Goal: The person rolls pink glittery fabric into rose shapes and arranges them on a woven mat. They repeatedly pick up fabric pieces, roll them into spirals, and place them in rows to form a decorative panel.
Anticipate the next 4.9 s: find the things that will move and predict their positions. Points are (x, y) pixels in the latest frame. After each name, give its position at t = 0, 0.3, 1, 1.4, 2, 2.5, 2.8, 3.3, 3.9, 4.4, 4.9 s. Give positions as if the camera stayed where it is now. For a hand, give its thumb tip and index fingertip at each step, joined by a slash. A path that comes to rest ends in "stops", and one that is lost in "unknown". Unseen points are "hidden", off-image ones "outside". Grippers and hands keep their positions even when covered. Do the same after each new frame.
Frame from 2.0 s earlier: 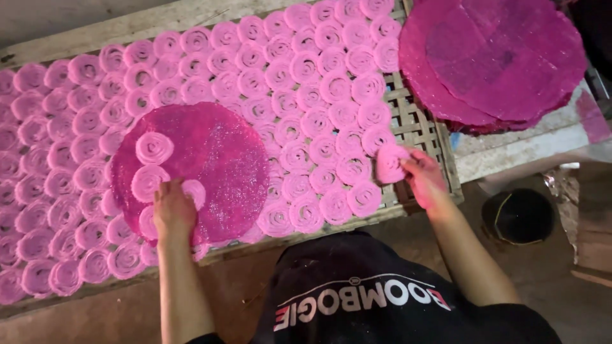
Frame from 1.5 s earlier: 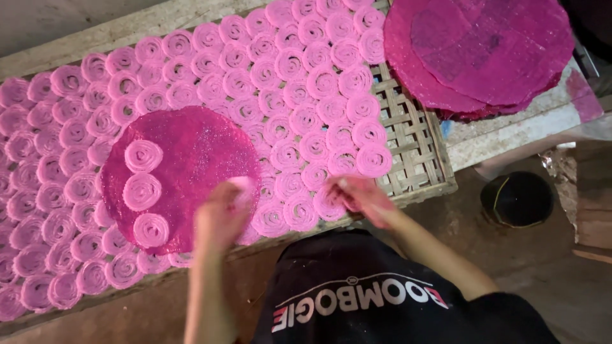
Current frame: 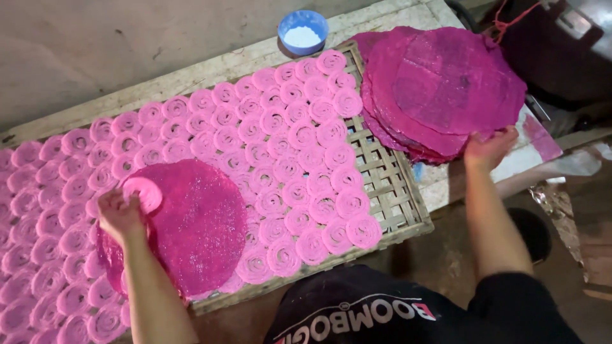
pink spiral rose: (142, 194) (229, 182) (343, 176) (378, 131) (352, 130) (346, 131) (346, 136) (350, 134) stops
pink spiral rose: (171, 220) (210, 214) (319, 196) (313, 196) (300, 201) (303, 202) (302, 200) (304, 200) (323, 190) (358, 156) (357, 155)
left hand: (138, 198)/(124, 194) (223, 189)/(214, 176) (324, 203)/(322, 185) (313, 198)/(310, 189) (297, 198)/(297, 191) (299, 199)/(299, 192) (298, 199)/(298, 192) (299, 198)/(300, 191) (322, 196)/(320, 181) (161, 250)/(146, 235) (140, 289)/(137, 271)
right hand: (469, 135)/(487, 128) (334, 182)/(329, 179) (351, 177)/(347, 173) (379, 132)/(375, 128) (354, 131)/(359, 119) (348, 145)/(350, 140) (348, 149)/(350, 147) (356, 130)/(358, 125) (344, 163)/(331, 172) (361, 156)/(361, 146) (353, 165)/(358, 145)

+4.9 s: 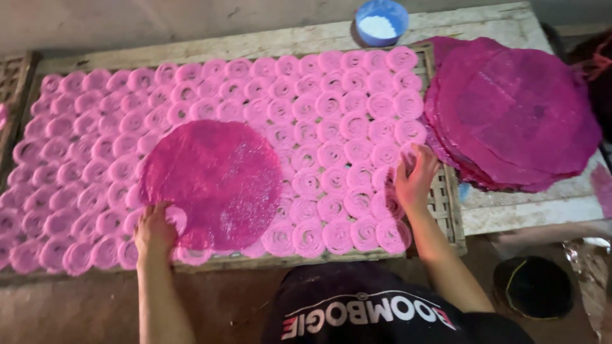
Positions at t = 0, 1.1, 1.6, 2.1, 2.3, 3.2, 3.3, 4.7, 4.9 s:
round magenta mesh sheet: (210, 185) (208, 177) (311, 152) (526, 117) (502, 126) hidden hidden hidden hidden
pink spiral rose: (172, 221) (419, 177) (411, 198) (411, 198) (411, 198) hidden hidden hidden hidden
left hand: (168, 224)/(169, 207) (267, 196)/(253, 176) (347, 222)/(350, 194) (312, 261)/(308, 237) (285, 276)/(280, 254) outside outside outside outside
right hand: (401, 165)/(413, 147) (415, 179)/(429, 164) (364, 169)/(366, 153) (552, 144)/(555, 146) (524, 160)/(561, 176) (47, 231)/(39, 223) (46, 205)/(41, 200) outside outside

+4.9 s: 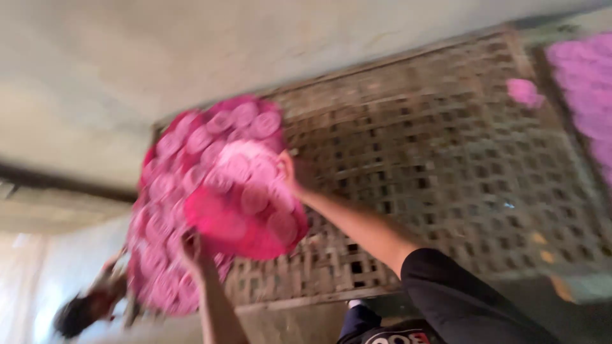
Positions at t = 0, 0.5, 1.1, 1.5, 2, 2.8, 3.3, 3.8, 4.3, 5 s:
round magenta mesh sheet with dark streaks: (247, 205) (562, 194) outside outside outside stops
pink spiral rose: (265, 188) (506, 171) outside outside outside stops
pink spiral rose: (290, 180) (577, 181) outside outside outside outside outside outside outside outside
pink spiral rose: (319, 181) (610, 187) outside outside outside outside outside outside outside outside
pink spiral rose: (259, 224) (507, 215) outside outside outside stops
pink spiral rose: (307, 209) (569, 215) outside outside outside stops
pink spiral rose: (343, 203) outside outside outside outside stops
pink spiral rose: (285, 246) (541, 265) outside outside outside stops
pink spiral rose: (337, 236) outside outside outside outside stops
left hand: (198, 232)/(195, 228) (470, 152)/(465, 154) outside outside outside/(594, 200) outside outside/(609, 211) outside outside outside
right hand: (276, 169)/(278, 166) outside outside outside outside outside outside outside outside outside

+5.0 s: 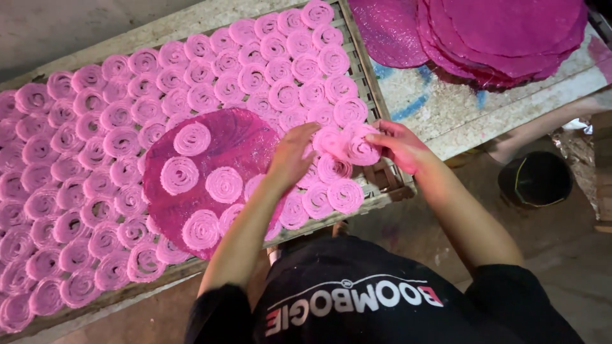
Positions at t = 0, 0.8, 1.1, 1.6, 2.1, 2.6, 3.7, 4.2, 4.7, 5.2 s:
pink spiral rose: (329, 142) (339, 149) (341, 147) (334, 149) (342, 162) (384, 174) (378, 180) stops
pink spiral rose: (361, 145) (410, 141) (370, 159) hidden hidden hidden (368, 158) stops
left hand: (313, 153)/(316, 128) (328, 152)/(331, 139) (337, 146)/(336, 129) (327, 143)/(327, 128) (327, 140)/(340, 140) (361, 166)/(366, 160) (360, 183)/(363, 174) (359, 181)/(361, 170) (348, 184)/(356, 175) (309, 181)/(315, 169)
right hand: (369, 136)/(364, 129) (416, 135)/(412, 128) (376, 155)/(374, 150) (343, 152)/(341, 139) (357, 140)/(349, 145) (390, 158)/(385, 157) (388, 180)/(389, 166) (393, 177)/(395, 160) (390, 195)/(391, 179) (397, 187)/(407, 181)

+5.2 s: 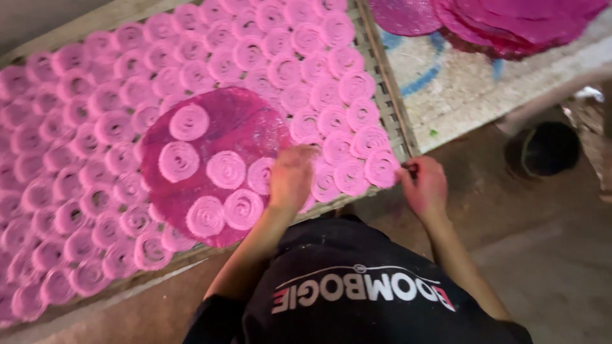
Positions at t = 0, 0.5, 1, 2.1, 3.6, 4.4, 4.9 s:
pink spiral rose: (264, 175) (292, 192) (404, 156) (399, 159) (392, 155) stops
left hand: (307, 169)/(312, 156) (288, 190)/(284, 176) (215, 149)/(198, 135) (200, 147)/(188, 136) (382, 150)/(386, 139) (386, 153)/(384, 146) (380, 158)/(380, 146)
right hand: (399, 171)/(409, 165) (322, 183)/(310, 185) (413, 150)/(408, 141) (408, 151)/(407, 137) (405, 158)/(404, 153) (398, 161)/(402, 143) (394, 162)/(401, 139)

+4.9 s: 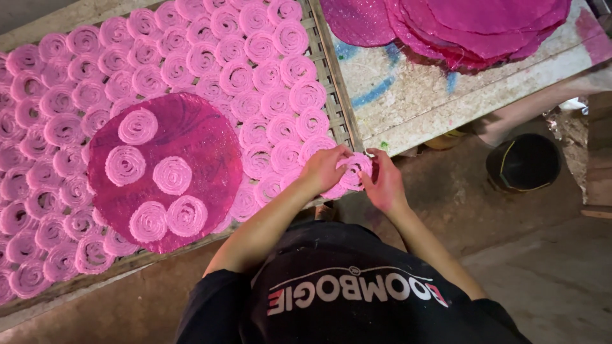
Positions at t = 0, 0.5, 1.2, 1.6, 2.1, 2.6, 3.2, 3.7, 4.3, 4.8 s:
round magenta mesh sheet with dark streaks: (164, 172) (164, 172) (164, 172) (164, 172) (164, 172) (164, 172) (164, 172) (164, 172) (164, 172) (162, 188)
pink spiral rose: (138, 126) (138, 126) (138, 126) (138, 126) (138, 126) (138, 126) (150, 130) (251, 145) (336, 93) (339, 92)
pink spiral rose: (125, 165) (125, 165) (125, 165) (125, 165) (155, 162) (289, 183) (344, 124) (339, 129) stops
pink spiral rose: (172, 175) (172, 175) (185, 196) (302, 168) (374, 153) (352, 158) stops
pink spiral rose: (355, 171) (353, 175) (357, 191) (357, 191) (357, 191) (357, 191) (357, 191) (357, 191) (357, 191) hidden
pink spiral rose: (149, 222) (149, 222) (149, 222) (149, 222) (149, 222) (149, 222) (149, 222) (149, 222) (132, 240) hidden
pink spiral rose: (186, 216) (186, 216) (186, 216) (186, 216) (186, 216) (186, 216) (186, 216) (186, 216) (186, 232) (183, 220)
left hand: (348, 168)/(349, 156) (344, 172)/(350, 163) (195, 183)/(185, 176) (207, 177)/(196, 163) (154, 159)/(141, 150) (285, 191)/(279, 169) (154, 138)/(132, 126) (250, 143)/(244, 130) (187, 224)/(179, 204) (204, 223)/(196, 217)
right hand: (360, 173)/(368, 152) (362, 171)/(364, 160) (310, 182)/(307, 175) (324, 155)/(321, 152) (383, 153)/(393, 134) (321, 159)/(303, 166) (354, 125)/(354, 107) (308, 134)/(297, 134) (345, 98)/(349, 84) (302, 141)/(298, 137)

